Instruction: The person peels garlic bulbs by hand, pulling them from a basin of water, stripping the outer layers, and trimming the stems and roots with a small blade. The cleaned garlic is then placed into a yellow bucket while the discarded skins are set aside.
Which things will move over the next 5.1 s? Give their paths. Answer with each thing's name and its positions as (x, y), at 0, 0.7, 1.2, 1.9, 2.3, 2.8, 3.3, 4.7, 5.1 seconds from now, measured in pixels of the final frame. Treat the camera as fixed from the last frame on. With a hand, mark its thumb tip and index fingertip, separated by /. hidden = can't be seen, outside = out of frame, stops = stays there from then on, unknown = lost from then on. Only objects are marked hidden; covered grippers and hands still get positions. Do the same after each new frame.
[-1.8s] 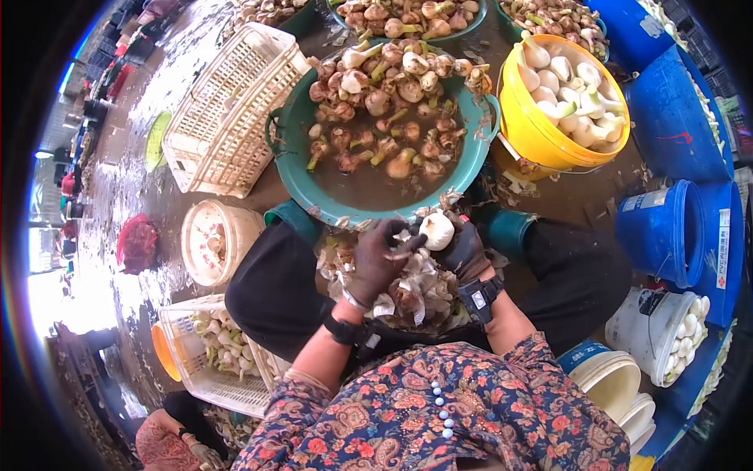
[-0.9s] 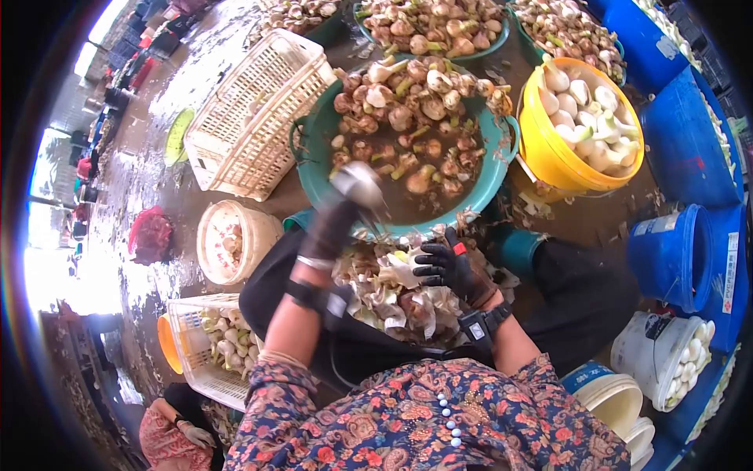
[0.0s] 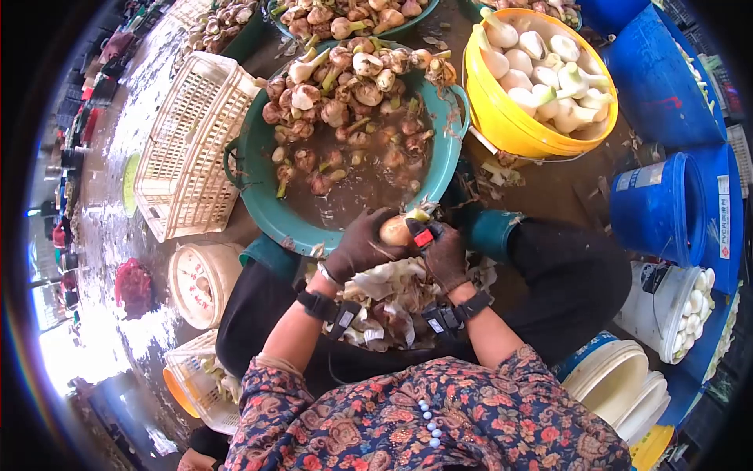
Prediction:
large garlic bulb: (398, 230) (389, 259) (399, 263) (381, 271) (396, 262) (419, 240) (422, 234) (518, 70) (518, 70)
small metal blade: (384, 250) (350, 281) (378, 284) hidden hidden (363, 300) (357, 292) hidden hidden
left hand: (406, 251)/(398, 214) (386, 281)/(387, 251) (401, 280)/(387, 249) (346, 262)/(360, 257) (365, 290)/(356, 261) (386, 292)/(375, 262) (379, 281)/(374, 271) (394, 256)/(404, 250) (402, 266)/(397, 246)
right hand: (415, 223)/(421, 231) (414, 249)/(414, 260) (402, 258)/(401, 242) (393, 288)/(380, 261) (418, 241)/(401, 241) (438, 219)/(418, 224) (448, 222)/(419, 220) (430, 235)/(419, 251) (408, 254)/(410, 251)

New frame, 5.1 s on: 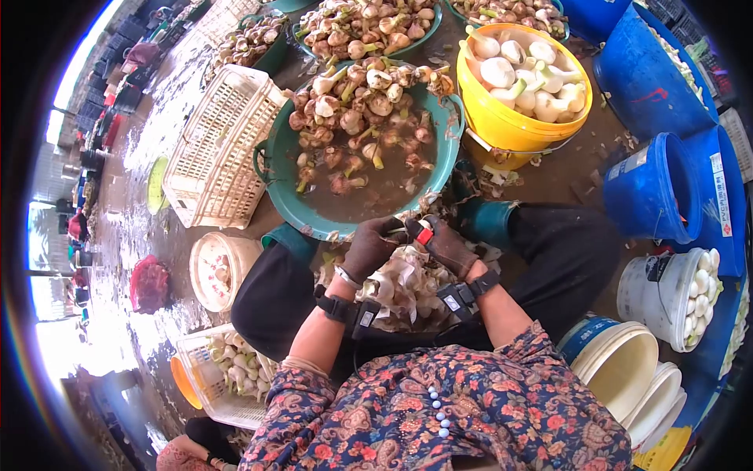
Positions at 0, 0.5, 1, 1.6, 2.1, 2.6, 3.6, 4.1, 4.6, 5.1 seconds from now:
garlic bulb with stem: (407, 232) (391, 233) (427, 219) (428, 213) (493, 48) stops
large garlic bulb: hidden hidden hidden hidden hidden (406, 202) (405, 223) (395, 227) (409, 225) (409, 227)
small metal blade: hidden hidden hidden hidden hidden (391, 215) (384, 238) stops
left hand: (405, 235)/(401, 220) (376, 219)/(386, 216) (380, 310)/(378, 292) (381, 299)/(380, 291) (349, 197)/(339, 177) (412, 211)/(408, 195) (407, 233)/(401, 213) (381, 220)/(381, 212) (368, 260)/(372, 251) (403, 233)/(398, 221)
right hand: (410, 223)/(414, 226) (404, 240)/(397, 221) (443, 197)/(431, 201) (440, 205)/(423, 209) (470, 159)/(439, 161) (420, 192)/(426, 206) (428, 198)/(413, 218) (408, 221)/(398, 205) (429, 200)/(424, 203) (420, 203)/(420, 207)

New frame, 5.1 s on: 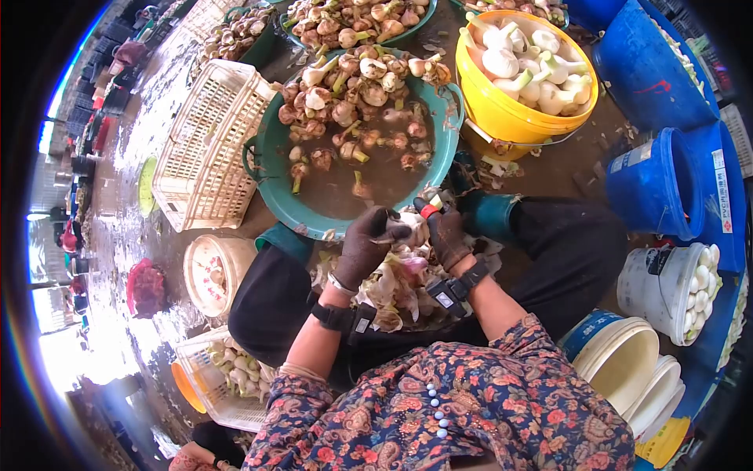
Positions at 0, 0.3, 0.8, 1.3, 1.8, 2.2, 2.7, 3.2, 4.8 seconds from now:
large garlic bulb: (409, 227) (437, 211) (414, 219) (491, 118) (537, 34) stops
small garlic bulb: hidden hidden hidden (355, 189) (407, 193) (401, 218) (396, 235) (385, 234) (349, 204)
small metal blade: (381, 240) (342, 278) (375, 235) (386, 218) (396, 205) (375, 232) (378, 241) hidden hidden
left hand: (404, 235)/(398, 222) (390, 270)/(382, 274) (385, 214)/(397, 222) (368, 198)/(354, 192) (420, 204)/(414, 186) (413, 232)/(409, 208) (396, 237)/(394, 222) (376, 227)/(382, 226) (350, 215)/(344, 199)
right hand: (420, 201)/(420, 204) (452, 194)/(429, 195) (439, 203)/(421, 196) (528, 132)/(493, 125) (421, 189)/(428, 193) (423, 203)/(418, 211) (406, 224)/(404, 226) (398, 247)/(393, 226) (390, 236)/(395, 217)

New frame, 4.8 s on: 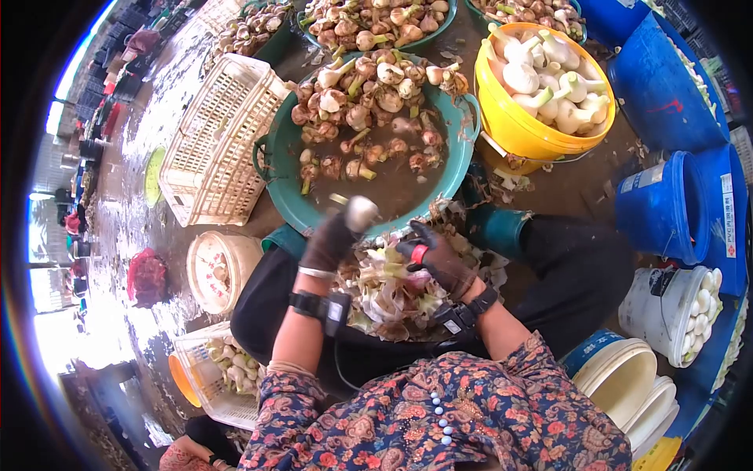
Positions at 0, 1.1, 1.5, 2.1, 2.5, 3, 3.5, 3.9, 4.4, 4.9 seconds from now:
pinkish garlic bulb: hidden (416, 218) (422, 230) (430, 222) (412, 239) (430, 218) (420, 224) (415, 229) (416, 224) (265, 160)
small metal blade: hidden (397, 234) (400, 251) hidden hidden hidden hidden (389, 264) (361, 249) hidden
left hand: (361, 224)/(355, 207) (429, 236)/(424, 209) (427, 248)/(418, 213) (378, 227)/(391, 225) (394, 232)/(400, 233) (423, 318)/(419, 299) (421, 293)/(420, 282) (410, 244)/(397, 237) (378, 238)/(366, 230) (265, 183)/(288, 158)
right hand: (400, 247)/(406, 228) (432, 210)/(435, 219) (443, 214)/(423, 231) (433, 226)/(426, 206) (413, 256)/(406, 222) (442, 221)/(432, 214) (434, 224)/(421, 216) (436, 223)/(417, 223) (447, 214)/(414, 222) (446, 206)/(428, 229)

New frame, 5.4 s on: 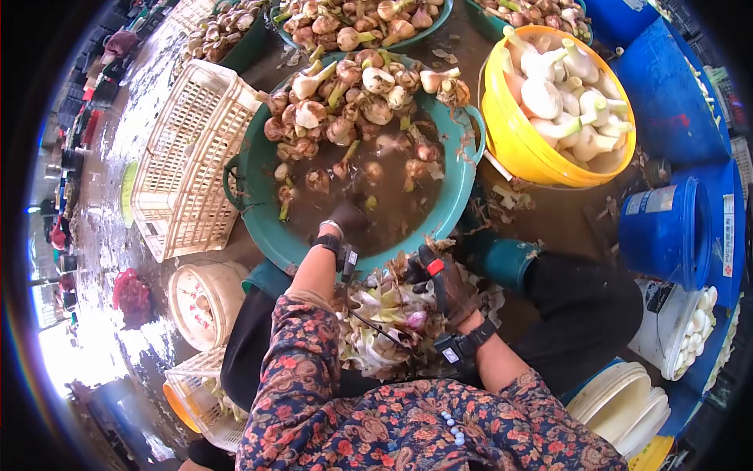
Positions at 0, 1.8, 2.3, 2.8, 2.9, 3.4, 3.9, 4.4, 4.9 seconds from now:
garlic bulb with stem: hidden (416, 275) (404, 290) (400, 296) (394, 299) (415, 251) (396, 291) (441, 269) (587, 152)
left hand: (369, 218)/(367, 201) (409, 307)/(411, 275) (383, 283)/(396, 278) (371, 303)/(375, 284) (356, 291)/(362, 270) (287, 341)/(283, 304) (396, 304)/(396, 286) (356, 199)/(333, 185) (388, 208)/(388, 200)
right hand: (425, 248)/(413, 265) (447, 266)/(420, 275) (418, 312)/(411, 281) (430, 273)/(420, 262) (419, 306)/(408, 284) (437, 276)/(427, 258) (424, 286)/(412, 275) (447, 266)/(434, 257) (561, 155)/(587, 151)

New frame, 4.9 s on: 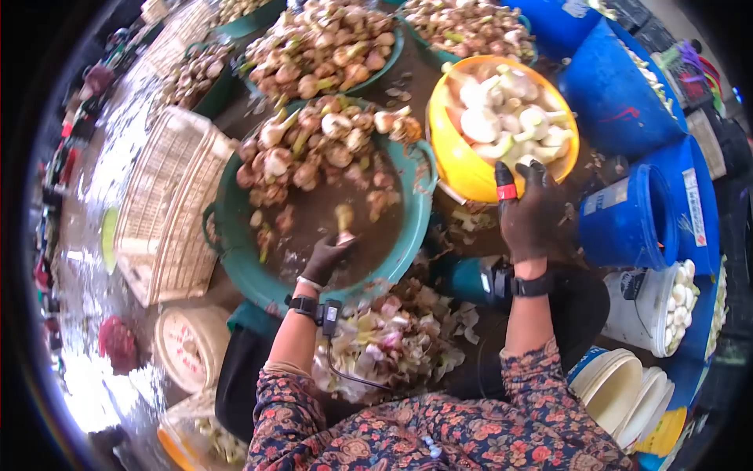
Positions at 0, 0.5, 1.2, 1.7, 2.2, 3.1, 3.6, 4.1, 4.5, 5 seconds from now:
small green-stemmed garlic bulb: (345, 233) (389, 308) (395, 321) (380, 324) (413, 294) (422, 291) (416, 315) (423, 351) (423, 365) (388, 359)
small brownish garlic bulb: hidden hidden hidden hidden hidden (389, 288) (380, 323) (392, 320) (391, 332) (371, 328)
small metal blade: (365, 330) (374, 326) hidden hidden hidden (371, 304) (364, 339) hidden hidden hidden
left hand: (355, 243)/(354, 236) (398, 325)/(387, 294) (383, 328)/(389, 316) (381, 345)/(374, 319) (370, 377)/(358, 365) (397, 303)/(392, 280) (395, 340)/(383, 314) (386, 330)/(371, 300) (374, 328)/(373, 317) (336, 313)/(343, 304)
right hand: (498, 173)/(524, 165) (397, 292)/(403, 297) (398, 320)/(390, 313) (400, 327)/(381, 315) (426, 276)/(415, 290) (403, 284)/(406, 286) (396, 313)/(401, 323) (408, 301)/(386, 310) (400, 316)/(385, 327) (387, 350)/(376, 321)

